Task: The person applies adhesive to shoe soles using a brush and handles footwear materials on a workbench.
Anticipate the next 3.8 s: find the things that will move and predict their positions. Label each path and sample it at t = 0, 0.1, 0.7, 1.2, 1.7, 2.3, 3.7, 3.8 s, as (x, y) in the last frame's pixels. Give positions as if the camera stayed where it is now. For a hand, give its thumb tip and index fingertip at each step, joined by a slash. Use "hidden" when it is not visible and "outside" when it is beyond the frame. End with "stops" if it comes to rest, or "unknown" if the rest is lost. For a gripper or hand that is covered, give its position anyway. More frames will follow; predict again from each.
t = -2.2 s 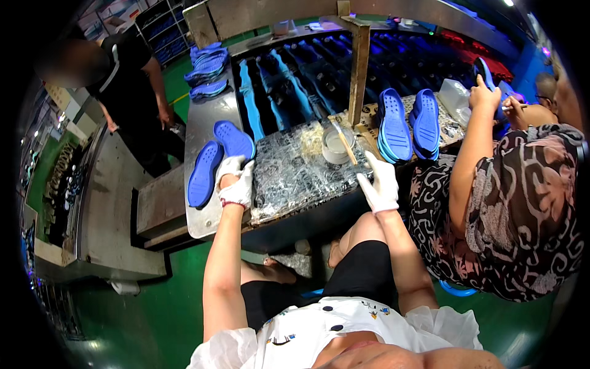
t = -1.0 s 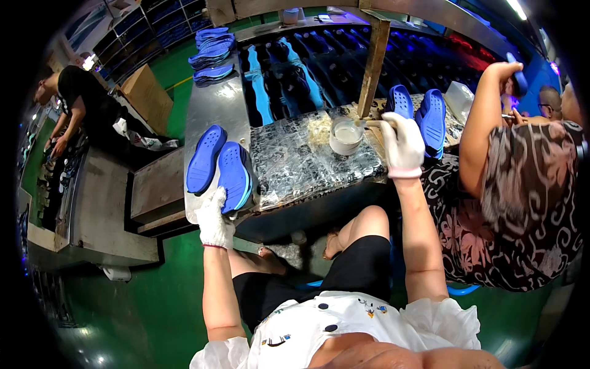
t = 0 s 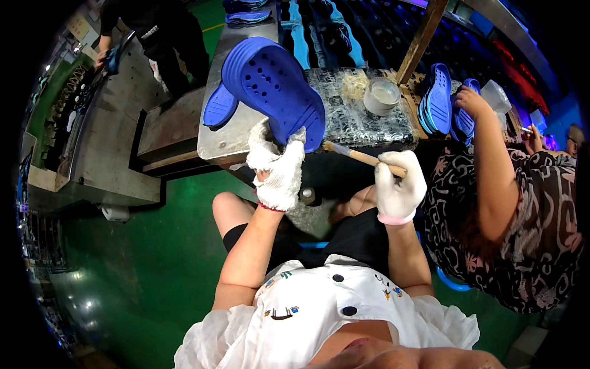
wooden-handled glue brush: (363, 158) (368, 158) (365, 160) (362, 161) (360, 155) (339, 188) (333, 190) (334, 190)
stack of blue soles with turquoise layers: (275, 93) (274, 94) (280, 96) (282, 92) (295, 87) (431, 101) (439, 102) (439, 102)
stack of blue soles: (219, 105) (219, 105) (219, 105) (219, 105) (219, 105) (219, 105) (209, 103) (206, 105)
left hand: (299, 130)/(281, 118) (299, 130)/(281, 120) (301, 131)/(284, 119) (301, 127)/(285, 116) (308, 127)/(293, 111) (438, 127)/(427, 114) (194, 111)/(187, 122) (193, 112)/(187, 123)
right hand: (379, 165)/(386, 157) (382, 165)/(390, 157) (381, 161)/(386, 156) (384, 159)/(386, 155) (382, 153)/(385, 149) (360, 181)/(354, 180) (349, 183)/(345, 183) (351, 184)/(347, 183)

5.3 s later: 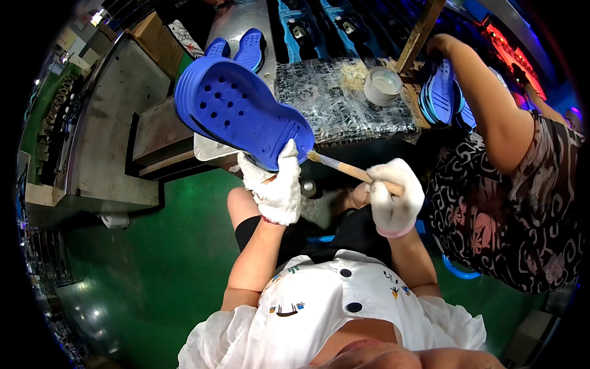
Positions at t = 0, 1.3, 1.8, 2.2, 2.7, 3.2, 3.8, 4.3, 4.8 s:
wooden-handled glue brush: (354, 172) hidden (348, 184) (349, 188) (415, 92) (411, 76) (415, 138) (392, 143) (386, 147)
stack of blue soles: (243, 111) (383, 109) (448, 90) stops
stack of blue soles with turquoise layers: (249, 51) (249, 51) (249, 51) (249, 51) (259, 100) (258, 112) (274, 71) (295, 75) (314, 77)
left hand: (289, 146)/(262, 134) (385, 147)/(373, 136) (436, 112)/(428, 98) (258, 74)/(238, 62) (259, 142)/(255, 136) (239, 130)/(239, 127) (306, 102)/(283, 99) (323, 121)/(298, 106) (329, 123)/(308, 106)
right hand: (375, 181)/(376, 171) (363, 180)/(362, 179) (360, 179)/(359, 178) (362, 178)/(362, 180) (434, 97)/(438, 93) (416, 72)/(422, 72) (434, 144)/(437, 135) (402, 148)/(408, 140) (397, 146)/(401, 141)

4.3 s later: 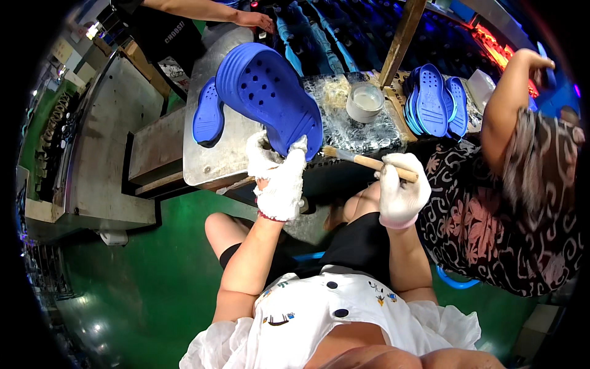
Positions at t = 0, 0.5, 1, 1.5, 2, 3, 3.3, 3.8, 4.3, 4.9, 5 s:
wooden-handled glue brush: (369, 162) (363, 167) (358, 164) (333, 209) (330, 209) stops
stack of blue soles with turquoise layers: (270, 101) (290, 100) (287, 98) (240, 102) (372, 117) (453, 92) (446, 91) stops
stack of blue soles: hidden hidden hidden (207, 102) (207, 102) (207, 102) (207, 102) (206, 98) (202, 102) (210, 120) (212, 119)
left hand: (300, 144)/(275, 131) (306, 146)/(285, 130) (306, 140)/(289, 130) (245, 114)/(247, 109) (365, 144)/(351, 137) (459, 97)/(445, 93) (332, 107)/(337, 95) (203, 110)/(188, 116) (193, 115)/(200, 124) (205, 135)/(210, 128) (206, 135)/(211, 130)
right hand: (379, 166)/(385, 159) (375, 165)/(379, 160) (375, 162)/(377, 157) (346, 201)/(346, 199) (339, 201)/(340, 200) (335, 196)/(335, 195) stops

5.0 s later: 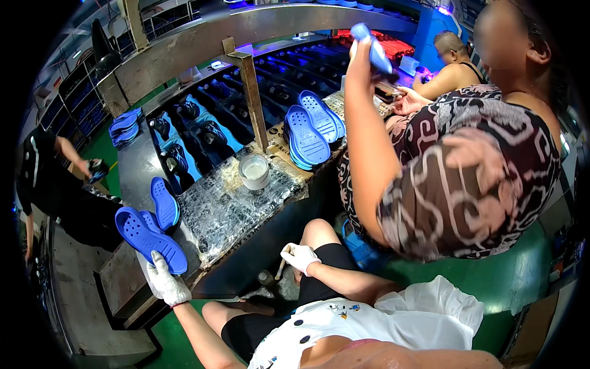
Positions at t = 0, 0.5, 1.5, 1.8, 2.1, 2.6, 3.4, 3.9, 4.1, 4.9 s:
wooden-handled glue brush: (281, 268) (280, 266) (281, 266) (282, 266) (278, 255) (265, 250) (267, 254) (267, 255) (287, 235) (286, 259)
stack of blue soles: (150, 240) (151, 240) (150, 239) (151, 238) (158, 248) (172, 240) (179, 236) (182, 237) (165, 237) (305, 129)
left hand: (152, 255)/(155, 249) (153, 255)/(156, 249) (152, 254)/(156, 250) (152, 253)/(156, 250) (167, 258)/(162, 258) (197, 253)/(184, 262) (208, 252)/(192, 259) (209, 252)/(194, 258) (181, 243)/(178, 246) (308, 136)/(292, 142)
right hand: (281, 254)/(285, 253) (280, 254)/(284, 252) (281, 254)/(284, 253) (282, 254)/(286, 253) (287, 246)/(287, 245) (279, 248)/(278, 240) (281, 250)/(278, 245) (283, 249)/(278, 246) (303, 226)/(299, 223) (290, 248)/(290, 247)

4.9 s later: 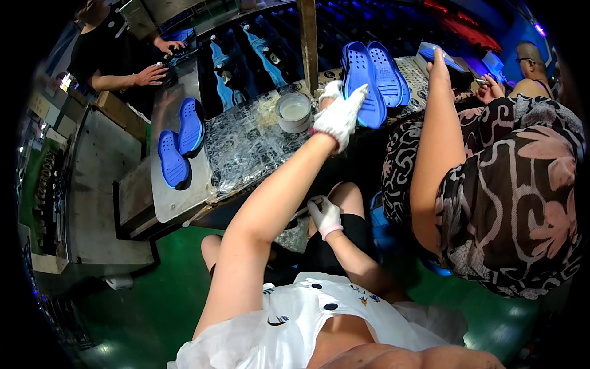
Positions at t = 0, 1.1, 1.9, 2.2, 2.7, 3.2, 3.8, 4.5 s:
wooden-handled glue brush: (302, 211) (302, 212) (311, 196) (281, 212) (285, 220) (284, 222) (314, 202) (301, 214)
stack of blue soles with turquoise layers: (190, 125) (189, 140) (176, 188) (189, 187) (191, 192) (187, 192) (216, 149) (368, 103)
left hand: (364, 92)/(346, 93) (202, 167)/(198, 159) (220, 195)/(200, 188) (232, 195)/(206, 188) (234, 198)/(207, 190) (233, 197)/(208, 189) (255, 175)/(246, 174) (386, 74)/(376, 71)
right hand: (310, 201)/(311, 201) (310, 202)/(312, 202) (334, 201)/(332, 191) (299, 216)/(295, 210) (296, 226)/(296, 218) (295, 227)/(297, 222) (326, 201)/(327, 198) (313, 206)/(314, 204)

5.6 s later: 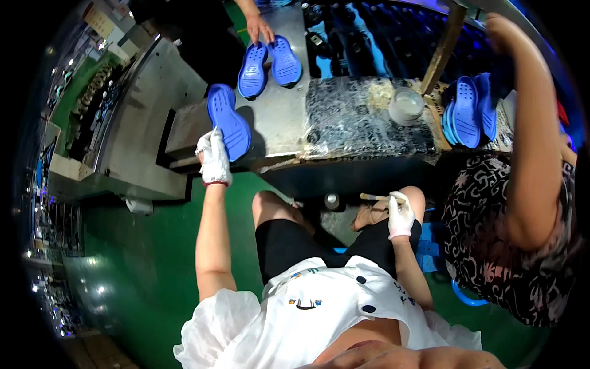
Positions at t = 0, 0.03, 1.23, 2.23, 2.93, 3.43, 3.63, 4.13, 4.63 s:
wooden-handled glue brush: (380, 197) (379, 197) (365, 194) (377, 195) (368, 199) (370, 200) (371, 201) (371, 199) (393, 183)
stack of blue soles: (228, 121) (226, 122) (281, 127) (433, 140) (465, 105) stops
stack of blue soles with turquoise layers: (285, 61) (285, 61) (285, 61) (285, 61) (285, 61) (285, 61) (285, 61) (289, 108) (277, 111)
left hand: (216, 130)/(218, 136) (217, 132)/(219, 135) (302, 157)/(279, 146) (427, 146)/(413, 127) (446, 116)/(446, 107) (439, 150)/(458, 137) (346, 91)/(338, 72) (287, 128)/(282, 131) (310, 140)/(293, 130)
right hand: (390, 198)/(391, 193) (391, 198)/(392, 193) (374, 204)/(378, 197) (383, 196)/(383, 193) (380, 195)/(381, 194) (382, 194)/(384, 193) (381, 196)/(382, 196) (381, 194)/(381, 194) (413, 191)/(413, 185)

